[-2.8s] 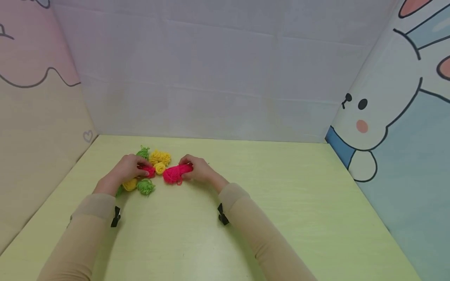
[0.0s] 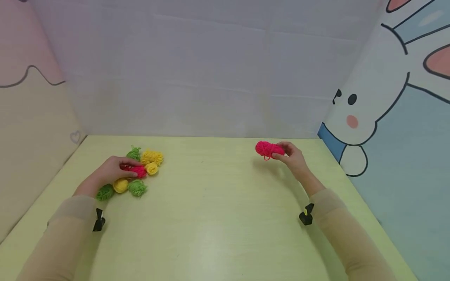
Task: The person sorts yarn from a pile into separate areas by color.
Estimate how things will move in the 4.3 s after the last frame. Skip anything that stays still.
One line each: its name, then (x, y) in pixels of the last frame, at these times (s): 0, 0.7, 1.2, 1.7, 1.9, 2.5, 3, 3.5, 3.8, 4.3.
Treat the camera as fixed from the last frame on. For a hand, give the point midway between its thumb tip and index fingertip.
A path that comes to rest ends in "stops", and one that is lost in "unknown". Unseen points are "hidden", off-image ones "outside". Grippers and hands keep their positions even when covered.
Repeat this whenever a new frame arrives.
large pink yarn skein: (270, 149) (277, 159) (275, 159) stops
small pink yarn ball: (139, 171) (139, 174) (138, 169) (138, 168) (138, 168) (137, 162) (139, 157) (151, 148) (163, 144) (184, 143)
left hand: (140, 170) (138, 174) (136, 169) (137, 169) (137, 168) (134, 163) (136, 158) (149, 150) (161, 145) (183, 143)
right hand: (274, 149) (280, 157) stops

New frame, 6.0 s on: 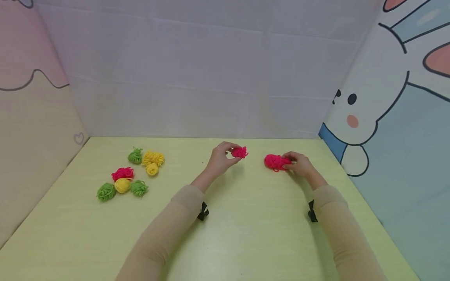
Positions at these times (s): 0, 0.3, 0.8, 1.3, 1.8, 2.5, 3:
small pink yarn ball: (240, 152) (243, 153) (248, 155) (250, 159) stops
left hand: (239, 153) (242, 153) (249, 156) (250, 160) (250, 161) (253, 150) (246, 141)

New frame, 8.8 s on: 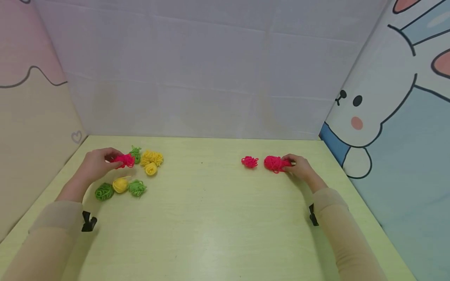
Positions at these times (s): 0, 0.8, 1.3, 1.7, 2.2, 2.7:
loose pink yarn bundle: (124, 160) (140, 146) (160, 136) (179, 134) (199, 136) (213, 139)
left hand: (123, 160) (137, 147) (157, 136) (175, 134) (196, 135) (211, 137)

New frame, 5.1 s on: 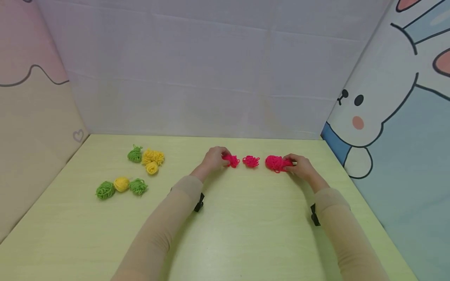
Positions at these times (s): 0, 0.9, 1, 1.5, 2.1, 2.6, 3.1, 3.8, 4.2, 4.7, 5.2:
left hand: (229, 159) (226, 153) (224, 152) (216, 145) (209, 141) (194, 142) (174, 150) (143, 161) (129, 170) (125, 179) (126, 184)

